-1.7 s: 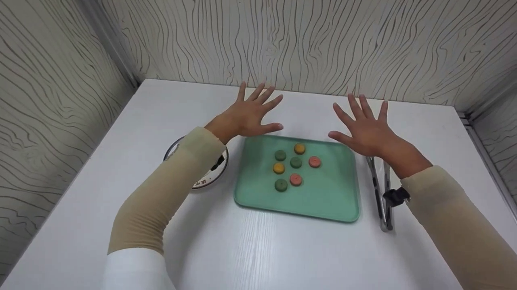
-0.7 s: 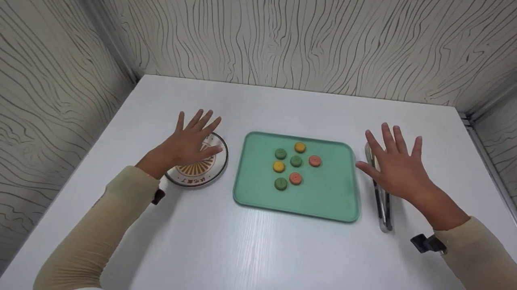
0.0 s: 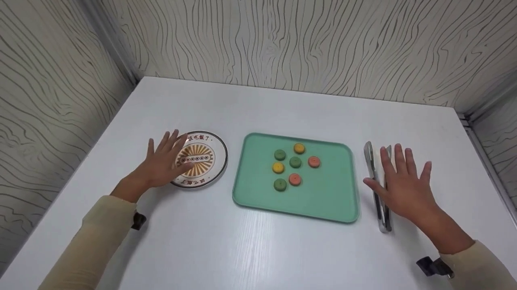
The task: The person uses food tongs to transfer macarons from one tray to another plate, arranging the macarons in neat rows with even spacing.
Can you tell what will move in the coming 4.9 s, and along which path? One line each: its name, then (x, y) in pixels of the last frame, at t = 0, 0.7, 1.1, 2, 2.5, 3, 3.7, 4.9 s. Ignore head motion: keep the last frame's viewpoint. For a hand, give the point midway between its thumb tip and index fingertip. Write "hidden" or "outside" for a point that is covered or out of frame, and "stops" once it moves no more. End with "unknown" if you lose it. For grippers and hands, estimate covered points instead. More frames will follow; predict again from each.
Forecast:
metal food tongs: (378, 187) (378, 187) (378, 187) (379, 182) (383, 181) (384, 180) (391, 173) (386, 168)
left hand: (195, 156) (188, 166) (191, 171) stops
right hand: (380, 171) (384, 188) (384, 192) (388, 193) (389, 191) (389, 194) (400, 189) (392, 181)

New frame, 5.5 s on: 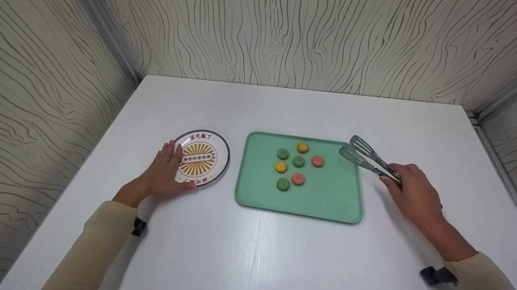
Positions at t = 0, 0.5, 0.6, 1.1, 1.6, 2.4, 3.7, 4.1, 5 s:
metal food tongs: (386, 170) (377, 169) (376, 169) (365, 168) (358, 169) (355, 170) stops
right hand: (392, 181) (382, 180) (380, 180) (369, 178) (361, 179) (360, 180) (355, 180) stops

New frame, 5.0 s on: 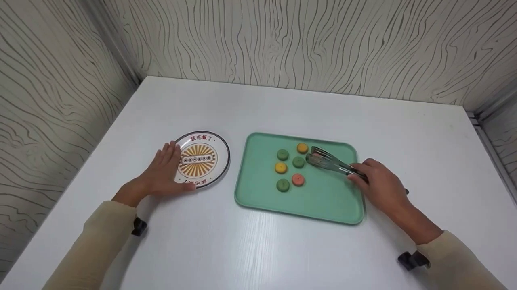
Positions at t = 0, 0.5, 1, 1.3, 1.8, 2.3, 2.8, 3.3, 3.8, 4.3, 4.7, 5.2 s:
metal food tongs: (351, 171) (352, 167) (344, 159) (339, 152) (323, 147) (300, 140) (287, 136) (266, 138) (245, 140) (233, 138) (226, 141) (226, 146)
pink macaron: (317, 158) (316, 154) (308, 146) (302, 140) (287, 134) (264, 129) (252, 127) (231, 131) (210, 134) (200, 134) (194, 137) (197, 142)
right hand: (355, 180) (356, 176) (349, 169) (344, 162) (327, 156) (304, 150) (290, 145) (269, 147) (249, 149) (239, 148) (231, 151) (232, 155)

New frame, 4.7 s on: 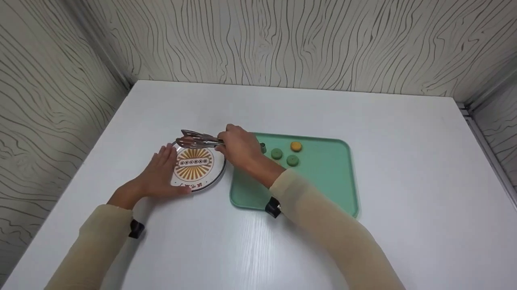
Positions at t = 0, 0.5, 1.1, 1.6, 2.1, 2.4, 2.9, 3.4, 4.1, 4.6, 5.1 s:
metal food tongs: (219, 143) (219, 147) (219, 148) (223, 150) (220, 149) (221, 149) (226, 152) (232, 150) (249, 149) (269, 147) (283, 148)
right hand: (225, 152) (226, 156) (225, 159) (230, 162) (228, 161) (228, 162) (236, 164) (240, 162) (254, 159) (272, 155) (286, 157)

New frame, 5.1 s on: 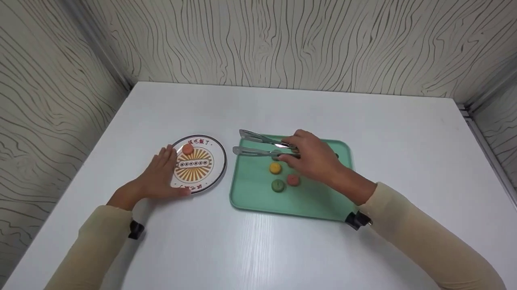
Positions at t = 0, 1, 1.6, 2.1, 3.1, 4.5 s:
metal food tongs: (283, 149) (305, 152) (316, 153) (323, 155) (332, 154) (331, 156)
right hand: (286, 158) (306, 159) (316, 162) (322, 164) (332, 163) (332, 164)

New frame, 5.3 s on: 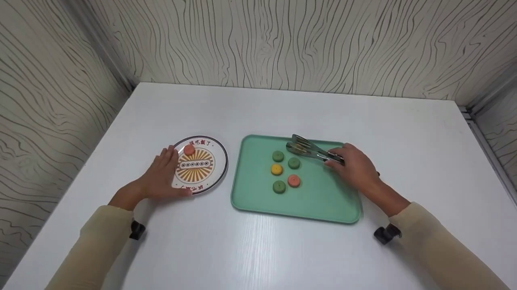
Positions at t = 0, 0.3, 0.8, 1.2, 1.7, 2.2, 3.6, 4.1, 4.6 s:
metal food tongs: (332, 157) (332, 157) (332, 156) (332, 155) (330, 153) (325, 152) (298, 149) (292, 148) (284, 147)
yellow macaron: (298, 147) (298, 146) (297, 146) (296, 145) (294, 144) (289, 143) (262, 144) (255, 143) (248, 144)
right hand: (333, 166) (333, 166) (332, 164) (332, 163) (331, 161) (325, 160) (299, 159) (293, 159) (286, 157)

